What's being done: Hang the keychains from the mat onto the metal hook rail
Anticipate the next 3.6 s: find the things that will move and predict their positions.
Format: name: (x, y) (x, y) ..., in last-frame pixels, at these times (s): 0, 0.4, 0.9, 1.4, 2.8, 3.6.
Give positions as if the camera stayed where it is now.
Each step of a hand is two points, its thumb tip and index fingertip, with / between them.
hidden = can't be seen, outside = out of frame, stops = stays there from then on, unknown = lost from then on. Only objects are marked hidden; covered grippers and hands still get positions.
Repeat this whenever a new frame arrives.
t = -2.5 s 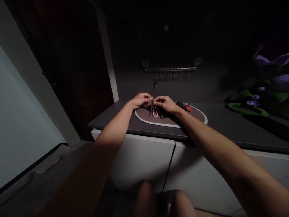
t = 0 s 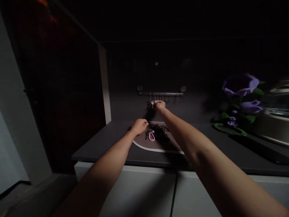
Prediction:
left hand: (148, 124)/(148, 125) (148, 125)/(149, 126) (150, 125)/(150, 125) (149, 132)/(150, 130) (149, 118)/(149, 118) (152, 119)/(152, 118)
right hand: (154, 102)/(154, 102) (155, 103)/(155, 103) (155, 111)/(156, 108) (155, 128)/(153, 127) (153, 123)/(152, 122) (152, 125)/(153, 119)

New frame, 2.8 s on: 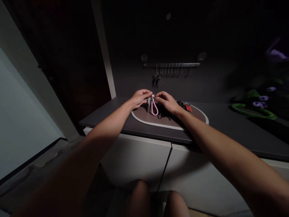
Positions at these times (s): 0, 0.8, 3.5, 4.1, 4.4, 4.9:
pink loop keychain: (154, 105) (154, 106) hidden (162, 84) stops
left hand: (152, 93)/(152, 94) (154, 93)/(155, 93) (152, 101)/(152, 102) (153, 101)/(151, 102) (154, 102)/(152, 103) (159, 103)/(158, 102)

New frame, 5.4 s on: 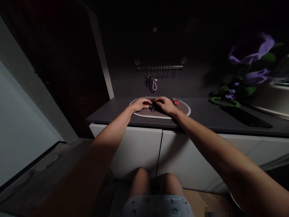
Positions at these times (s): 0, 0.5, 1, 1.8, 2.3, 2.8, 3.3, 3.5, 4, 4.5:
small dark key ring: (153, 105) (153, 105) (153, 103) (151, 102) (152, 101) (155, 99) (160, 88) (160, 82) (158, 77) (157, 79)
left hand: (149, 107)/(152, 104) (150, 107)/(152, 106) (151, 103)/(152, 102) (152, 101)/(151, 100) (152, 99)/(151, 99) (155, 99)/(154, 99) (155, 91)/(154, 94) (154, 95)/(153, 97) stops
right hand: (158, 103)/(154, 101) (158, 103)/(154, 103) (157, 103)/(154, 103) (153, 103)/(150, 100) (154, 101)/(153, 101) (156, 99)/(156, 100) (160, 84)/(161, 86) (161, 79)/(161, 80) (158, 73)/(158, 75) (158, 75)/(158, 76)

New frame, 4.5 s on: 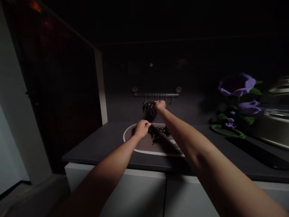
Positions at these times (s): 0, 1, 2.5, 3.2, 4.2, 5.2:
black key bunch: (156, 140) (156, 140) (157, 139) (157, 136) (158, 134) (156, 108)
left hand: (150, 123)/(151, 126) (152, 125)/(153, 126) (156, 134)/(154, 134) (155, 128)/(152, 128) (157, 127)/(154, 127) (152, 126)/(151, 129)

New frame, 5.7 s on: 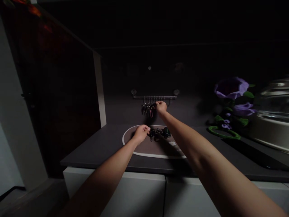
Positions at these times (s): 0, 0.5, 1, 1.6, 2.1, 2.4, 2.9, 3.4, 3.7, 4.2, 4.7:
brown fob keychain: (157, 136) (157, 136) (157, 136) (157, 136) (157, 136) (157, 136) (157, 136) (157, 136) (157, 136) (154, 134) (155, 129)
left hand: (150, 129)/(150, 131) (150, 128)/(149, 130) (149, 128)/(149, 130) (147, 127)/(147, 129) (145, 127)/(146, 128) (147, 127)/(148, 126) (157, 126)/(157, 126) (158, 130)/(157, 130) (155, 130)/(156, 131) (154, 125)/(153, 126) (155, 119)/(154, 121)
right hand: (156, 102)/(155, 103) (156, 103)/(155, 104) (156, 105)/(155, 105) (156, 107)/(155, 107) (156, 109)/(155, 110) (158, 115)/(156, 116) (166, 128)/(162, 126) unknown

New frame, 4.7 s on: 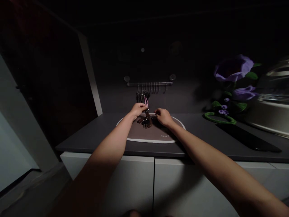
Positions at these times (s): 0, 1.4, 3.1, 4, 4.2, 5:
brown fob keychain: (147, 115) (151, 115) hidden (151, 99) stops
left hand: (149, 106)/(148, 108) (151, 104)/(150, 103) (142, 100)/(143, 101) (141, 99)/(142, 101) (142, 99)/(142, 101) (145, 113)/(147, 113)
right hand: (157, 114)/(153, 113) (156, 104)/(156, 106) unknown

